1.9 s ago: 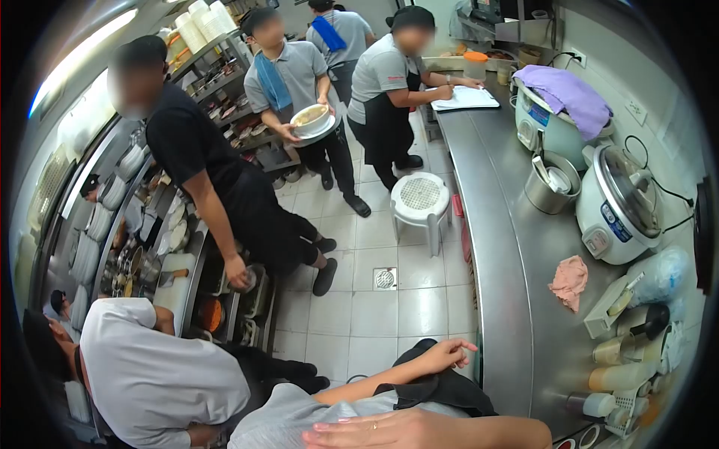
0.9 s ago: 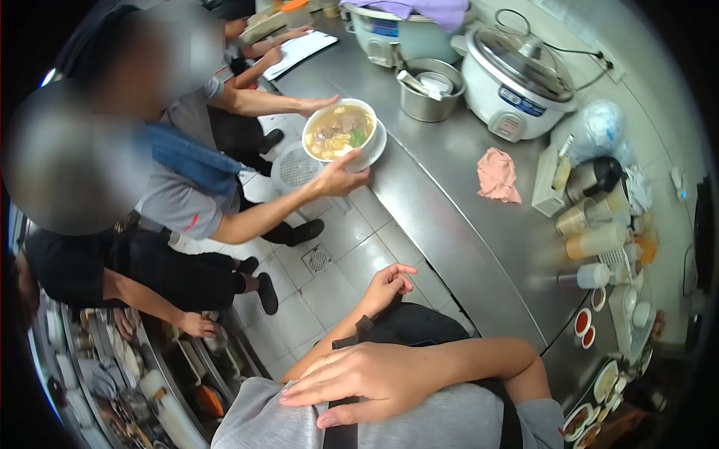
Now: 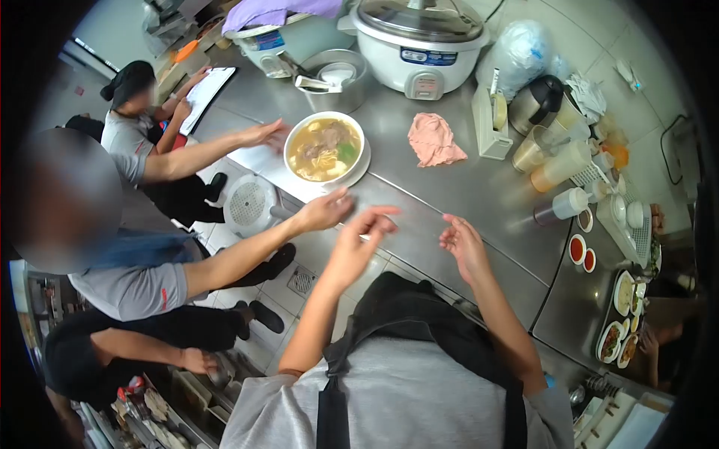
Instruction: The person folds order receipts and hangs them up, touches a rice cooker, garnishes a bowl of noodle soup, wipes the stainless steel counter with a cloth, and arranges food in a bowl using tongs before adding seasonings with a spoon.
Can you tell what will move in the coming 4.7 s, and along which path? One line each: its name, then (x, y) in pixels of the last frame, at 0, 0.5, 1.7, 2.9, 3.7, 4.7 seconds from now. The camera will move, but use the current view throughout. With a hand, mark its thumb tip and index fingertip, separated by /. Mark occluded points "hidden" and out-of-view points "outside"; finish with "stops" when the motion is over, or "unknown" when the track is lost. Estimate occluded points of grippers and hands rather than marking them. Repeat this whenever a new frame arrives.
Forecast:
white bowl of noodle soup: hidden (325, 148) (408, 197) (586, 344) (599, 358) (593, 354)
white underplate: hidden (332, 162) (407, 209) (583, 345) (597, 358) (591, 355)
left hand: (386, 227)/(395, 213) (272, 150)/(273, 143) (377, 161)/(389, 156) (594, 317)/(592, 310) (606, 337)/(604, 331) (584, 342)/(594, 333)
right hand: (456, 220)/(444, 218) (365, 156)/(368, 156) (455, 220)/(450, 207) (592, 371)/(592, 360) (588, 420)/(590, 416) (586, 430)/(588, 424)

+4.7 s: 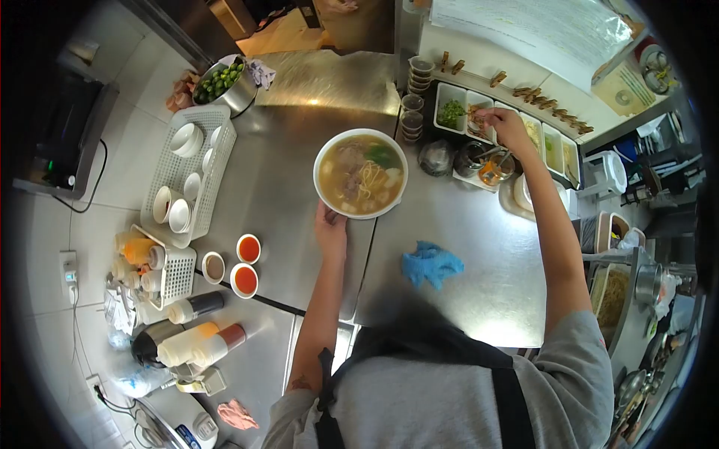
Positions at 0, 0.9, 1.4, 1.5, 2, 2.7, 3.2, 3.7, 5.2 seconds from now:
white bowl of noodle soup: (359, 173) (361, 174) (358, 175) (358, 174) (358, 174) (359, 174) (359, 172) (360, 172) (305, 104)
small metal garnish spoon: (465, 114) (453, 104) hidden hidden hidden hidden hidden hidden hidden
long metal seasoning spoon: hidden hidden hidden hidden (568, 165) (574, 163) (587, 169) (411, 159) hidden
left hand: (345, 212)/(329, 192) (337, 208)/(314, 193) (335, 210)/(318, 196) (337, 210)/(320, 196) (338, 211)/(328, 199) (339, 211)/(330, 201) (339, 210)/(325, 196) (337, 212)/(320, 198) (47, 188)/(38, 165)
right hand: (490, 119)/(480, 114) (476, 118)/(470, 107) (543, 143)/(549, 137) (561, 157)/(567, 153) (561, 178)/(566, 177) (581, 168)/(581, 166) (593, 182)/(594, 178) (438, 175)/(435, 160) (438, 236)/(431, 224)

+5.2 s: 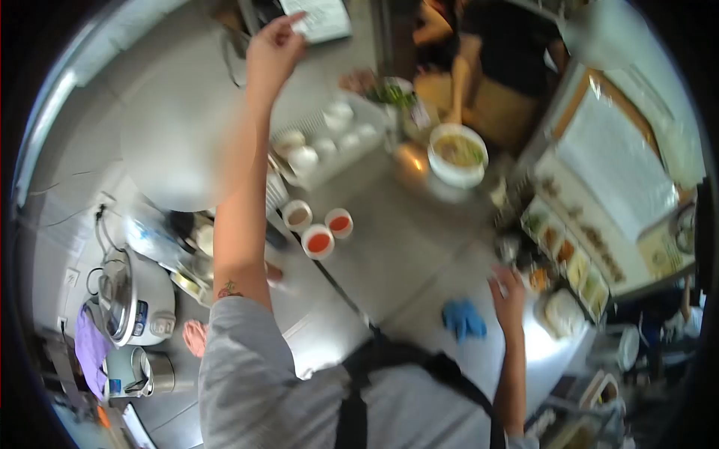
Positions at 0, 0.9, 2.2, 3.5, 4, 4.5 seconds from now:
blue cleaning cloth: (463, 319) (463, 319) (463, 319) (477, 228) (551, 422) (542, 229)
white paper order receipt: (318, 18) (398, 262) (404, 268) (405, 268) (395, 274) (392, 251)
left hand: (301, 38)/(303, 19) (394, 285)/(396, 261) (396, 288)/(394, 262) (397, 284)/(396, 258) (389, 284)/(388, 262) (385, 263)/(386, 241)
right hand: (495, 281)/(495, 270) (406, 287)/(404, 279) (437, 289)/(440, 284) (473, 235)/(473, 221) (557, 403)/(564, 402) (549, 208)/(549, 217)

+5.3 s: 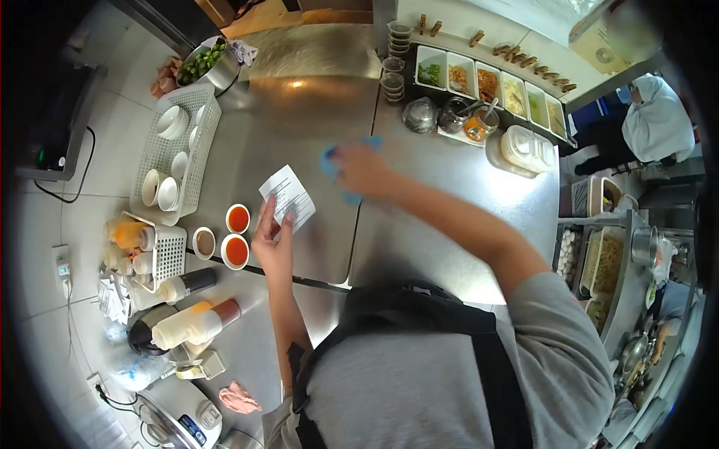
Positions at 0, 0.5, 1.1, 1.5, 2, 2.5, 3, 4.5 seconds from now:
blue cleaning cloth: (346, 166) (552, 210) (571, 246) (522, 225) (395, 188) (399, 120) (421, 139) (456, 164)
white paper order receipt: (288, 198) (304, 227) (98, 157) hidden hidden hidden hidden hidden
glass shaker with metal lid: (420, 114) (420, 114) (420, 114) (420, 114) (420, 114) (420, 114) hidden (323, 201)
left hand: (288, 215)/(272, 195) (299, 242)/(288, 223) (96, 190)/(75, 145) unknown
right hand: (340, 179)/(334, 157) (553, 228)/(556, 219) (562, 266)/(564, 262) (533, 215)/(535, 215) (388, 220)/(373, 201) (380, 143)/(379, 127) (426, 145)/(421, 134) (472, 185)/(466, 174)

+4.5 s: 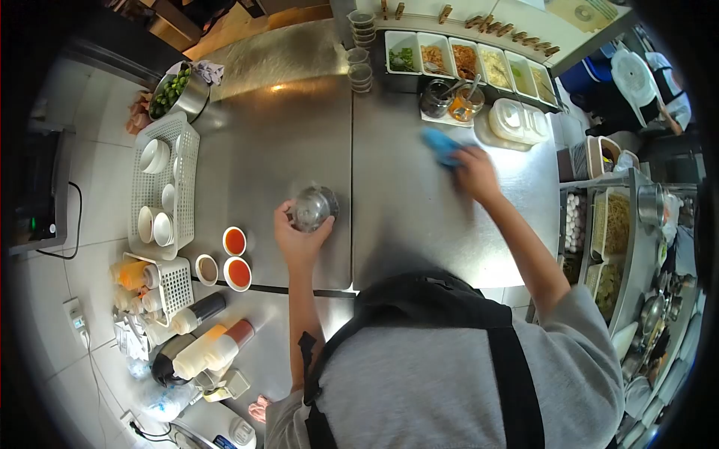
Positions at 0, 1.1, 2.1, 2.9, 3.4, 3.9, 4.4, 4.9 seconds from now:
blue cleaning cloth: (443, 147) (437, 238) (496, 308) (477, 189) (459, 254) (430, 196) (449, 210) (451, 202)
glass shaker with metal lid: (311, 209) (385, 112) stops
square white dish of sliced fried meat: hidden hidden (510, 205) (470, 239) (409, 221) (297, 155) (266, 145) (266, 145)
left hand: (328, 218)/(294, 201) (405, 127)/(374, 99) (489, 207)/(485, 191) (467, 205)/(467, 200) (390, 252)/(386, 237) (297, 199)/(294, 189) (142, 190)/(166, 189) (313, 184)/(327, 188)
right hand: (463, 166)/(455, 155) (458, 259)/(451, 254) (498, 327)/(506, 320) (480, 197)/(472, 192) (475, 248)/(469, 239) (434, 189)/(430, 179) (444, 200)/(443, 189) (438, 208)/(444, 193)

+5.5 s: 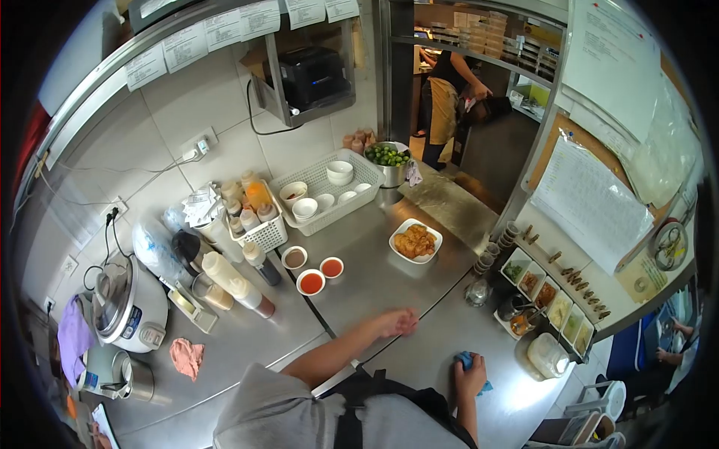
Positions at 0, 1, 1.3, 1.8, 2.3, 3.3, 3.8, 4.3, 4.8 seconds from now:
blue cleaning cloth: (471, 369) (480, 383) (480, 383) (480, 383) (480, 383) (446, 364) (400, 362) (286, 368) (261, 378)
white paper order receipt: (306, 11) (437, 308) (431, 330) (431, 328) (431, 331) (307, 10) (297, 23) hidden hidden
left hand: (409, 308)/(414, 308) (421, 318)/(429, 307) (420, 350)/(427, 332) (420, 349)/(426, 329) (417, 343)/(425, 326) (317, 29)/(301, 9) (322, 394)/(326, 387) (256, 414)/(255, 410) (137, 399)/(120, 391)
right hand: (462, 362)/(472, 357) (449, 342)/(452, 340) (438, 340)/(439, 337) (423, 342)/(427, 342) (456, 363)/(465, 356) (451, 356)/(454, 351) (409, 340)/(407, 340) (302, 383)/(300, 371) (254, 418)/(254, 418)

